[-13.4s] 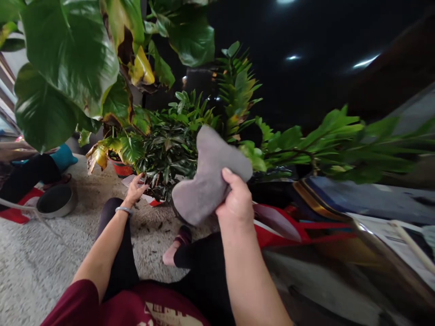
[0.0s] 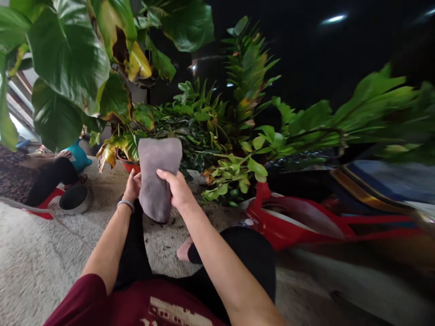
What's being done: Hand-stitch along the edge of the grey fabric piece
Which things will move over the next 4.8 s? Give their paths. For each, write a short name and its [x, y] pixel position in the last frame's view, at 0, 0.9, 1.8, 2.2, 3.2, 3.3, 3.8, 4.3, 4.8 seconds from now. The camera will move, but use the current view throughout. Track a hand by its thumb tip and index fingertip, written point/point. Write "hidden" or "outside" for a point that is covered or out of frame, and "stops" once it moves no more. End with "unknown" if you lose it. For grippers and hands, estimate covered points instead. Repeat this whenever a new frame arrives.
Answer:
grey cloth: [158, 177] [154, 215] [137, 159] [147, 194] [148, 164] [152, 165] [175, 167] [175, 202] [183, 177]
left hand: [134, 170]/[145, 171] [151, 205]/[149, 192] [130, 151]/[132, 150] [144, 185]/[145, 180] [138, 158]/[142, 156] unknown
right hand: [156, 173]/[156, 172] [165, 187]/[168, 192] [180, 175]/[185, 181] [184, 177]/[190, 182] [189, 177]/[195, 180] [189, 177]/[195, 180] [192, 178]/[197, 181] [191, 179]/[193, 179] [189, 180]/[195, 182]

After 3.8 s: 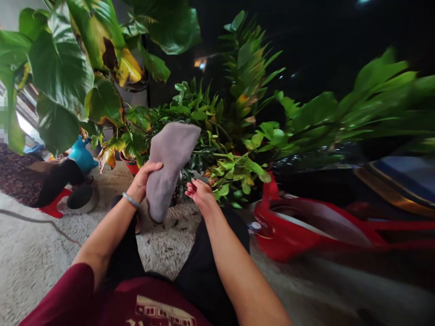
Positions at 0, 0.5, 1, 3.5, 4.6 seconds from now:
grey cloth: [167, 168] [168, 202] [175, 177] [146, 188] [158, 195]
left hand: [160, 168]/[165, 164] [169, 196]/[172, 191] [175, 174]/[176, 169] [145, 177]/[148, 176] [162, 187]/[161, 183]
right hand: [189, 178]/[194, 182] [188, 179]/[190, 179] [186, 180]/[192, 182] [182, 180]/[189, 182] [183, 183]/[183, 186]

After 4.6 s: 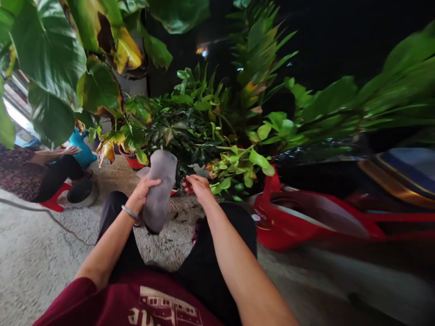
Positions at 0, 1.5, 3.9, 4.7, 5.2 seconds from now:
grey cloth: [160, 189] [175, 182] [153, 198] [161, 165] [175, 169]
left hand: [163, 182]/[162, 177] [167, 188]/[172, 178] [149, 189]/[153, 187] [159, 166]/[162, 162] [170, 172]/[173, 164]

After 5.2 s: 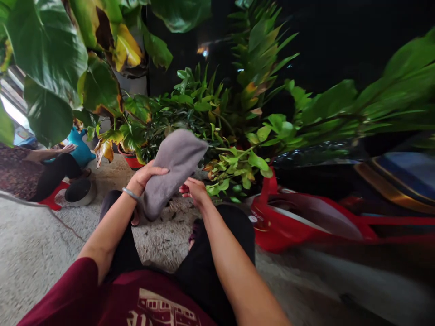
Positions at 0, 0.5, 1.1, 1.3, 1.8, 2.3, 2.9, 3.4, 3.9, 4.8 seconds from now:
grey cloth: [173, 170] [168, 198] [162, 195] [157, 167] [153, 179] [147, 205] [151, 198] [152, 204] [155, 183] [177, 194]
left hand: [167, 173]/[171, 165] [170, 195]/[172, 191] [161, 195]/[163, 189] [152, 168]/[154, 161] [150, 184]/[151, 177] [150, 192]/[148, 190] [151, 190]/[151, 185] [155, 193]/[154, 190] [158, 176]/[158, 172] [174, 192]/[177, 187]

